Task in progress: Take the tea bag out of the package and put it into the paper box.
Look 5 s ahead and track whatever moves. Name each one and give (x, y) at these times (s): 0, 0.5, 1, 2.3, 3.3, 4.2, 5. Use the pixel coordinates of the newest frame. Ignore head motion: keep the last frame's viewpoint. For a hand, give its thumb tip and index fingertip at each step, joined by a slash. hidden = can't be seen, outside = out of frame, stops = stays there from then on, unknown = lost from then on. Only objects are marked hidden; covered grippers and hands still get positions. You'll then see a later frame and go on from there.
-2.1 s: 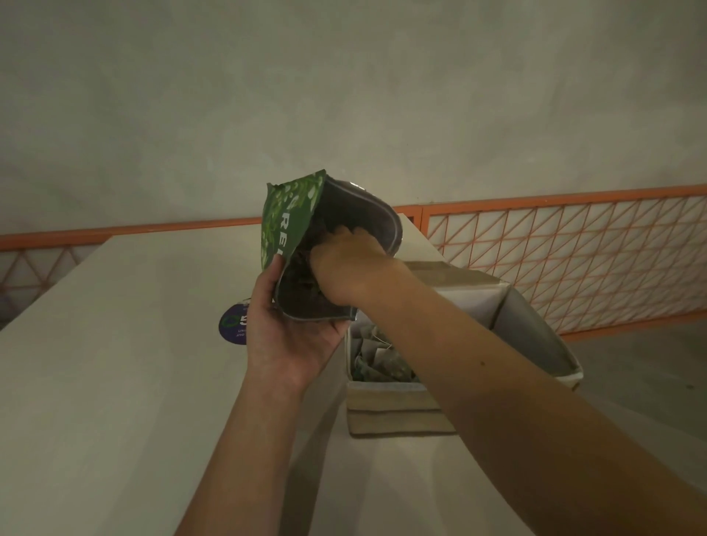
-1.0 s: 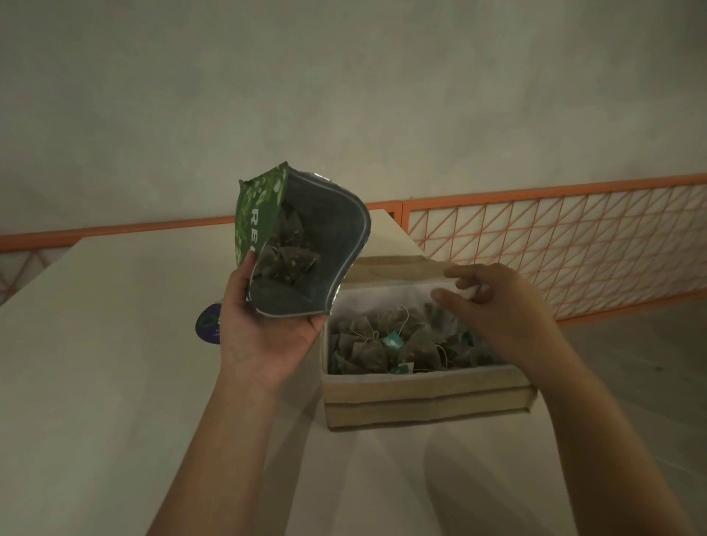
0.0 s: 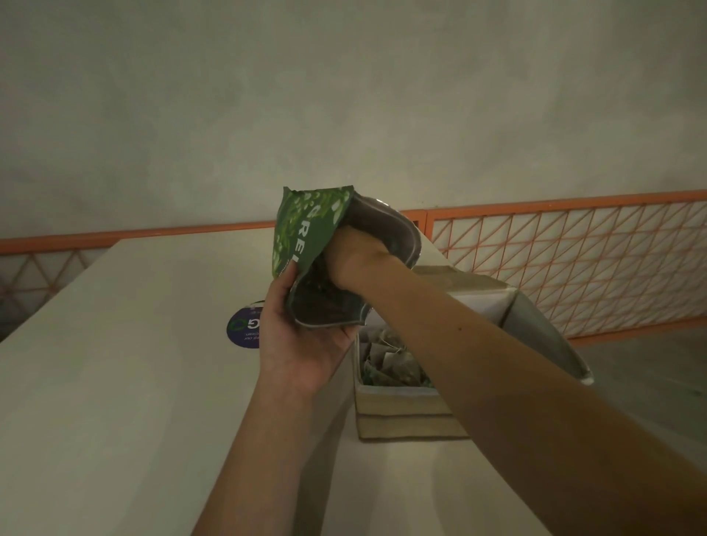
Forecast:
green foil tea pouch: (329, 249) (331, 251) (336, 251) (323, 221) (331, 245) (329, 252) (330, 256)
pyramid tea bag: hidden (406, 248) (494, 340) hidden hidden hidden hidden
pyramid tea bag: hidden hidden hidden (321, 288) (323, 301) (325, 308) (330, 308)
left hand: (300, 263)/(337, 255) (297, 261)/(339, 251) (298, 263)/(341, 250) (299, 221)/(343, 215) (301, 248)/(337, 242) (301, 259)/(325, 245) (301, 262)/(330, 249)
right hand: (330, 258)/(324, 251) (414, 246)/(424, 239) (489, 292)/(487, 273) (373, 179)/(355, 140) (355, 241)/(365, 201) (441, 214)/(445, 219) (407, 295)/(410, 283)

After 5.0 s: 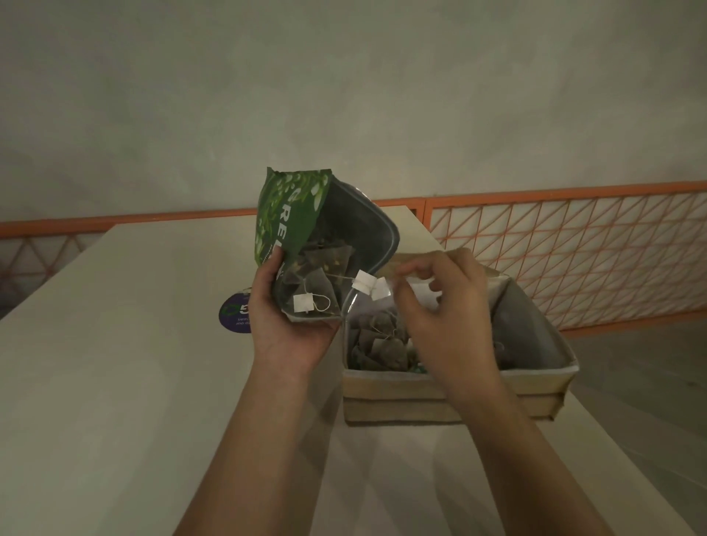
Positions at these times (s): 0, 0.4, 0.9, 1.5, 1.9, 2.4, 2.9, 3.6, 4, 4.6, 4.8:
pyramid tea bag: (317, 294) (325, 296) (402, 278) hidden hidden hidden hidden hidden hidden hidden hidden
pyramid tea bag: hidden hidden (299, 274) (300, 274) (298, 275) (299, 275) (301, 276) (310, 284) (466, 309) (418, 345) (410, 340)
pyramid tea bag: hidden hidden (331, 264) (332, 267) (333, 265) (333, 267) (335, 267) (338, 265) (319, 276) stops
right hand: (393, 281)/(396, 269) (307, 303)/(334, 285) (410, 273)/(416, 273) (385, 289)/(379, 282) (392, 279)/(391, 281) (377, 300)/(370, 287) (365, 302)/(379, 310) (404, 277)/(395, 282) (457, 200)/(439, 210) (408, 360)/(404, 352) (409, 316)/(410, 310)

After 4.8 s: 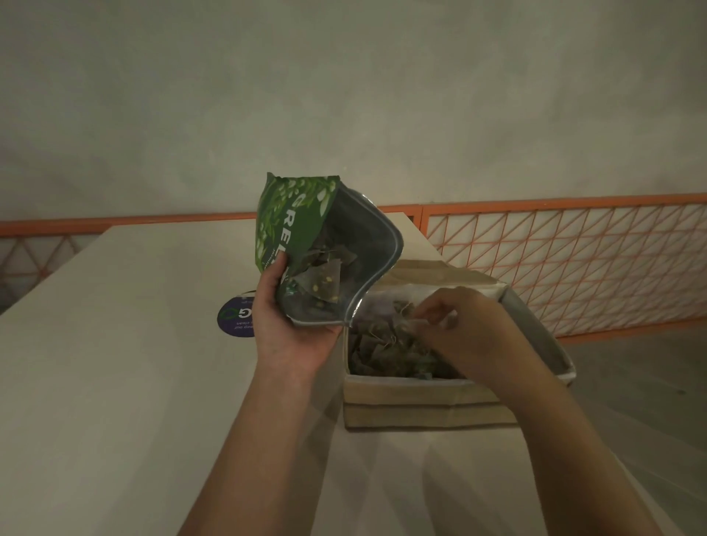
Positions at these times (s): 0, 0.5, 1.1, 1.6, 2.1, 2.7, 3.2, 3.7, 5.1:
green foil tea pouch: (321, 246) (316, 240) (319, 244) (319, 245) (318, 246) (319, 229) (321, 229) (323, 237) (349, 216)
pyramid tea bag: (323, 282) (323, 280) (443, 252) (372, 344) (372, 344) (372, 344) (372, 344) hidden hidden
pyramid tea bag: hidden hidden hidden hidden hidden hidden (325, 268) (329, 280) (380, 330)
left hand: (291, 253)/(326, 238) (288, 257)/(325, 246) (285, 256)/(322, 238) (286, 254)/(325, 237) (284, 255)/(326, 243) (292, 231)/(335, 225) (295, 231)/(335, 226) (293, 246)/(333, 241) (324, 224)/(353, 214)
right hand: (410, 321)/(411, 315) (314, 286)/(334, 269) (436, 250)/(453, 245) (389, 309)/(394, 298) (357, 218)/(352, 201) (373, 207)/(360, 177) (379, 212)/(375, 179) (328, 289)/(336, 264) (417, 292)/(422, 269)

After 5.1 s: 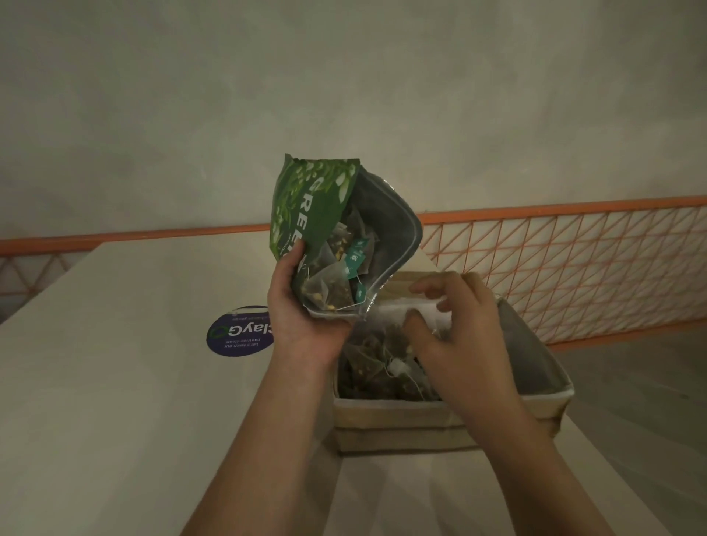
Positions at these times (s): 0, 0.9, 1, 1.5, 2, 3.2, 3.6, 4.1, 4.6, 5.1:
pyramid tea bag: (370, 351) (361, 363) (362, 361) (473, 352) hidden hidden hidden hidden hidden hidden
pyramid tea bag: (327, 287) (318, 283) (317, 283) (319, 285) (333, 286) (324, 272) (335, 263) (366, 245) (426, 326) (385, 379)
left hand: (310, 241)/(341, 229) (298, 237)/(327, 223) (298, 237)/(329, 222) (301, 238)/(331, 223) (313, 237)/(343, 221) (313, 239)/(345, 221) (312, 245)/(351, 229) (309, 239)/(346, 226) (302, 236)/(336, 219) (305, 234)/(339, 217)
right hand: (407, 310)/(412, 286) (363, 315)/(372, 310) (363, 313)/(369, 312) (453, 274)/(445, 257) (395, 373)/(396, 381) (423, 313)/(429, 293) (334, 264)/(348, 241) (384, 252)/(392, 248) (413, 316)/(421, 311) (373, 380)/(367, 378)

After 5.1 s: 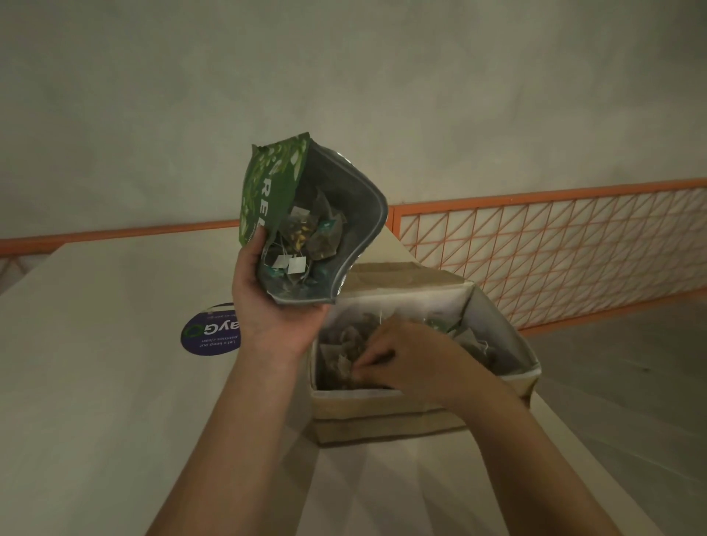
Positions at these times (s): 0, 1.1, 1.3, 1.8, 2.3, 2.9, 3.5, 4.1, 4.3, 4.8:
green foil tea pouch: (307, 217) (322, 222) (323, 223) (313, 218) (318, 219) (323, 217) (311, 219) stops
pyramid tea bag: hidden (381, 255) (425, 286) (481, 318) hidden hidden hidden hidden hidden hidden
pyramid tea bag: hidden hidden hidden (346, 231) (336, 234) (343, 238) (455, 247) (450, 287) (414, 337) (414, 337)
left hand: (276, 227)/(311, 208) (290, 232)/(326, 218) (290, 233)/(324, 216) (283, 229)/(316, 213) (286, 229)/(320, 213) (290, 229)/(324, 219) (283, 227)/(315, 212) stops
right hand: (350, 370)/(345, 368) (387, 263)/(396, 260) (428, 285)/(437, 283) (455, 309)/(449, 318) (412, 316)/(410, 302) (338, 252)/(350, 227) (440, 250)/(443, 248) (443, 277)/(453, 268) (426, 308)/(432, 294) (407, 257)/(407, 246)

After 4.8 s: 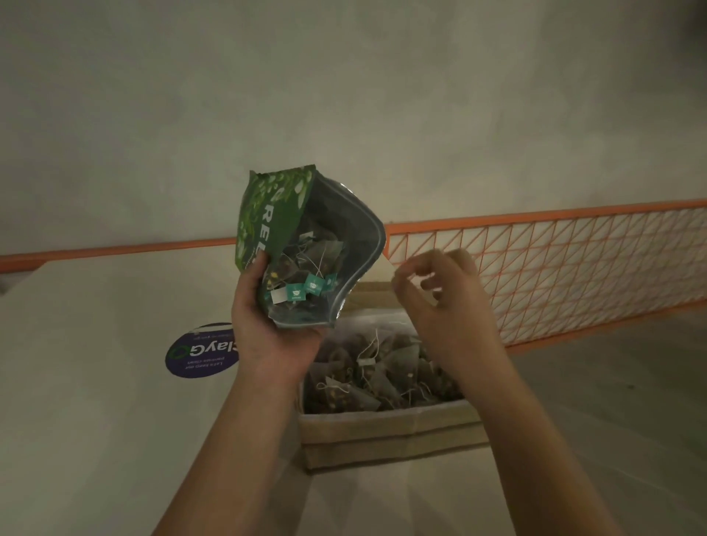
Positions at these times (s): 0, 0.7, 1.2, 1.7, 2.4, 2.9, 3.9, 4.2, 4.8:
green foil tea pouch: (304, 243) (313, 241) (309, 245) (293, 240) (292, 238) (297, 240) (267, 235) (270, 237) (273, 238)
pyramid tea bag: hidden (319, 254) (345, 228) (418, 341) (348, 360) hidden hidden hidden hidden
pyramid tea bag: hidden hidden (330, 259) (309, 264) (307, 265) (310, 266) (401, 313) (344, 338) (338, 340)
pyramid tea bag: hidden hidden hidden hidden hidden hidden (277, 258) (274, 256) (286, 289)
left hand: (272, 252)/(306, 237) (280, 254)/(316, 242) (278, 256)/(309, 237) (267, 250)/(300, 233) (263, 251)/(296, 235) (267, 252)/(304, 237) (240, 249)/(275, 231) (242, 250)/(275, 231) (245, 253)/(278, 236)
right hand: (394, 280)/(393, 269) (321, 272)/(332, 264) (417, 206)/(409, 200) (404, 254)/(389, 261) (348, 347)/(346, 343) (325, 269)/(338, 251) (376, 315)/(382, 293) (356, 309)/(351, 284) (361, 227)/(360, 236)

